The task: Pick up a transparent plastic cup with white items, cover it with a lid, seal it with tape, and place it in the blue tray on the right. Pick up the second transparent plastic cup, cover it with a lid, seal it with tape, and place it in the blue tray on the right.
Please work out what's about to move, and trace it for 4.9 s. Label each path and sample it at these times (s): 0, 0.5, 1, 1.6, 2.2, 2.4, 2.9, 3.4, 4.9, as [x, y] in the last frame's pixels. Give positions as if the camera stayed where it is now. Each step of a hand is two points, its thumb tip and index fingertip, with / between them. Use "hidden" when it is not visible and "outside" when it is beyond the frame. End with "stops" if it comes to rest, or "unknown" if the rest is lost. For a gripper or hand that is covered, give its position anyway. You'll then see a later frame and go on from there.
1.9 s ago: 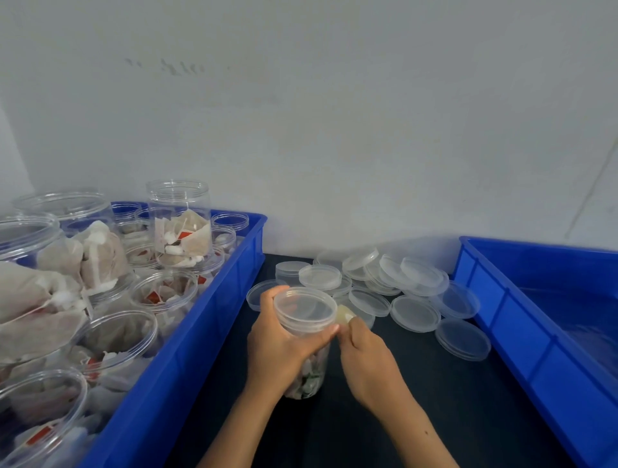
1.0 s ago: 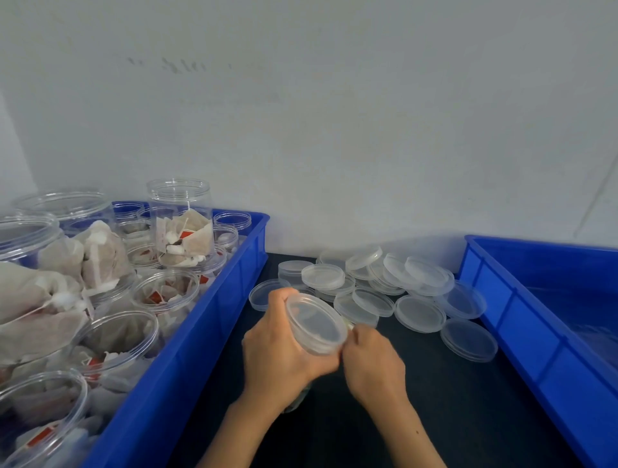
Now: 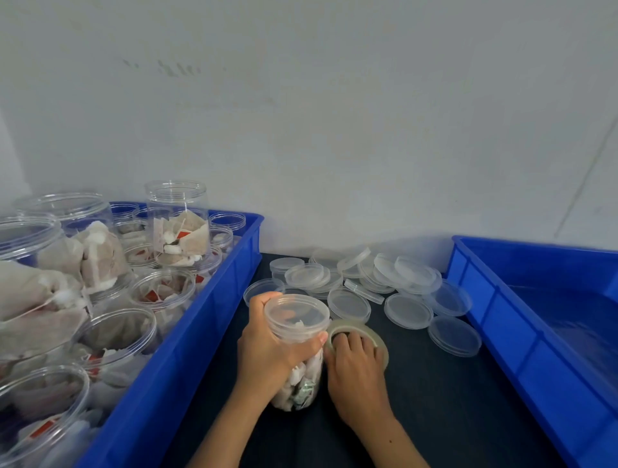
clear plastic cup with white sachets: [296, 355] [311, 353] [447, 266] [531, 253] [490, 267] [491, 267] [490, 260] stops
clear plastic cup with white sachets: [179, 226] [179, 226] [179, 226] [179, 226] [179, 226] [179, 226] [179, 226] [179, 226] [318, 266]
left hand: [329, 342]/[287, 296] [337, 334]/[304, 291] [465, 227]/[420, 209] [551, 241]/[515, 224] [485, 254]/[477, 239] [485, 258]/[477, 244] [438, 252]/[439, 241] [266, 263]/[275, 252] [328, 283]/[296, 266]
right hand: [328, 342]/[333, 345] [335, 305]/[317, 296] [475, 206]/[452, 204] [517, 228]/[544, 221] [481, 253]/[501, 246] [483, 253]/[505, 245] [432, 252]/[424, 251] [274, 270]/[258, 268] [315, 298]/[336, 271]

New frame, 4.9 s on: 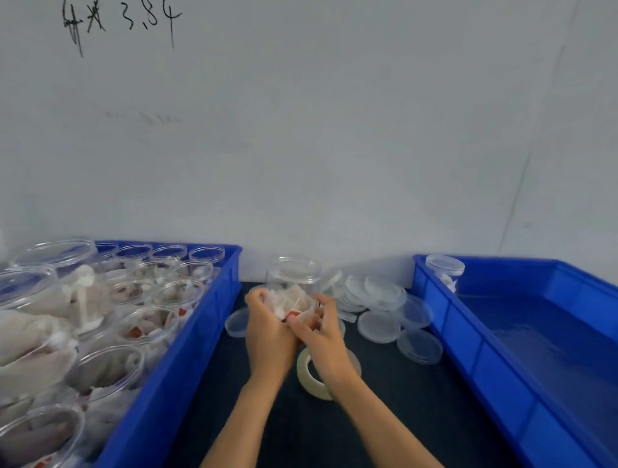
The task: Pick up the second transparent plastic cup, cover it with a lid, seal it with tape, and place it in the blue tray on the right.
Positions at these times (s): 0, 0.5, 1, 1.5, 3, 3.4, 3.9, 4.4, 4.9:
clear plastic cup with white sachets: [292, 292] [285, 332] [289, 337] [286, 335] [277, 339] [283, 342] [279, 342] [282, 344] [288, 341]
translucent round plastic lid: hidden hidden [358, 290] [346, 288] [308, 311] [310, 317] [308, 318] [311, 322] [297, 310]
left hand: [301, 306]/[272, 293] [304, 353]/[266, 331] [308, 359]/[269, 317] [312, 359]/[269, 326] [277, 342]/[263, 315] [277, 339]/[277, 326] [274, 341]/[271, 323] [289, 345]/[275, 328] [312, 375]/[279, 314]
right hand: [290, 322]/[308, 295] [288, 368]/[301, 336] [339, 322]/[345, 300] [359, 289]/[359, 276] [296, 316]/[293, 285] [298, 314]/[289, 292] [297, 318]/[290, 295] [306, 309]/[297, 303] [283, 309]/[291, 289]

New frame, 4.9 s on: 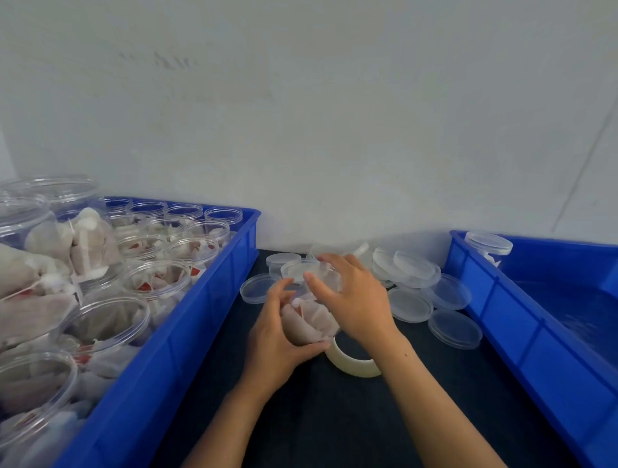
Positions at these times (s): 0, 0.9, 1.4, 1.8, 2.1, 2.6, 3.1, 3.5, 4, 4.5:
clear plastic cup with white sachets: [310, 309] [297, 311] stops
roll of clear tape: [356, 347] [369, 328] [360, 326] [366, 333] [367, 337] [371, 342] [372, 344] [371, 343] [367, 346] [365, 341]
translucent round plastic lid: [322, 276] [295, 282] stops
left hand: [335, 348]/[301, 278] [306, 307]/[286, 287] [353, 339]/[355, 324] [342, 339]/[347, 340] [340, 340]/[345, 338] [338, 341]/[347, 338] [333, 342]/[341, 347] [337, 341]/[348, 341] [329, 338]/[335, 344] [338, 341]/[341, 334]
right hand: [307, 273]/[315, 252] [370, 333]/[370, 345] [353, 344]/[349, 353] [347, 353]/[348, 357] [345, 356]/[346, 360] [344, 355]/[347, 357] [342, 358]/[346, 360] [342, 358]/[346, 359] [339, 361]/[345, 362] [342, 358]/[346, 363]

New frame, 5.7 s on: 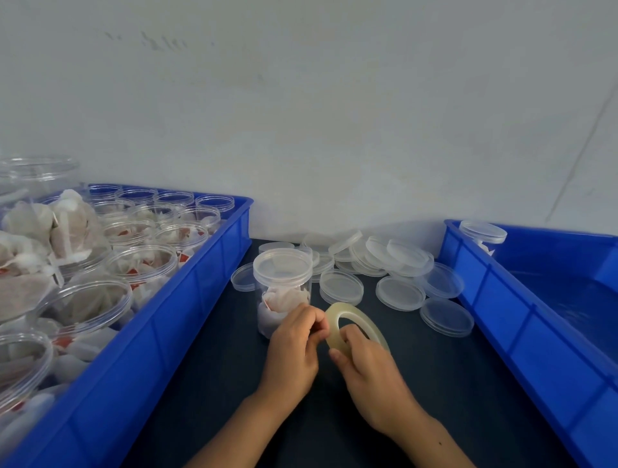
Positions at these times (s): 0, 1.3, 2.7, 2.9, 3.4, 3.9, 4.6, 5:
left hand: [317, 328]/[326, 331] [351, 330]/[340, 314] [344, 333]/[348, 332] [336, 330]/[342, 333] [313, 304]/[313, 309] [328, 326]/[334, 328] [356, 332]/[350, 312] [373, 356]/[370, 332]
right hand: [328, 345]/[338, 350] [346, 332]/[343, 338] [353, 365]/[335, 335] [350, 368]/[331, 334] [337, 340]/[334, 335] [331, 358]/[329, 342] [348, 308]/[335, 333] [359, 344]/[344, 345]

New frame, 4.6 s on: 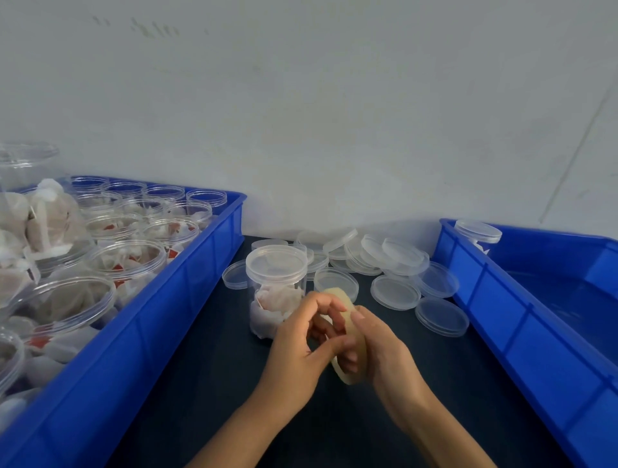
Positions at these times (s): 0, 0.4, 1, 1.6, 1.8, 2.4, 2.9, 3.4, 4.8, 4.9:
roll of clear tape: [346, 336] [347, 339] [344, 334] [349, 341] [349, 339] [348, 339] [340, 335] [345, 332] [366, 321] [373, 320]
left hand: [353, 332]/[347, 311] [370, 356]/[367, 333] [368, 358]/[352, 300] [364, 371]/[362, 302] [363, 370]/[359, 301] [358, 369]/[362, 305] [356, 356]/[357, 299] [356, 339]/[356, 314] [308, 307]/[308, 310] [320, 303]/[316, 307]
right hand: [344, 308]/[330, 333] [355, 345]/[340, 345] [356, 327]/[337, 328] [360, 348]/[354, 337] [359, 321]/[350, 337] [356, 335]/[347, 332] [348, 320]/[318, 329] [354, 347]/[326, 327] [343, 319]/[348, 341] [346, 317]/[353, 342]

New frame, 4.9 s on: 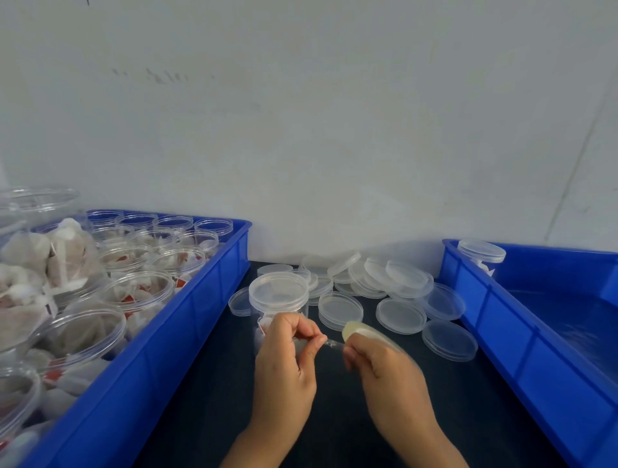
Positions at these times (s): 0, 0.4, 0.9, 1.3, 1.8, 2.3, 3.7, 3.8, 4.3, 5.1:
clear plastic cup with white sachets: [279, 313] [279, 322] [321, 356] [323, 353] [316, 363] [312, 359] [317, 364] [316, 364] [310, 368] [301, 363]
roll of clear tape: [375, 347] [383, 344] [390, 358] [390, 382] [402, 377] [393, 366] [403, 370] [404, 371] [419, 369] hidden
translucent round plastic lid: [279, 290] [278, 290] [327, 306] [328, 316] [316, 310] [322, 308] [326, 304] [325, 304] [312, 312] [309, 309]
left hand: [321, 331]/[316, 335] [307, 330]/[252, 282] [334, 348]/[302, 280] [339, 349]/[342, 325] [331, 342]/[296, 282] [315, 314]/[326, 318] [324, 313]/[320, 325] [323, 313]/[321, 323] [334, 321]/[310, 303] [328, 321]/[304, 302]
right hand: [348, 344]/[355, 371] [342, 341]/[351, 364] [370, 345]/[381, 370] [357, 357]/[362, 372] [367, 341]/[375, 362] [341, 322]/[359, 349] [325, 310]/[334, 323] [326, 308]/[335, 322] [331, 309]/[332, 326] [349, 317]/[331, 282]

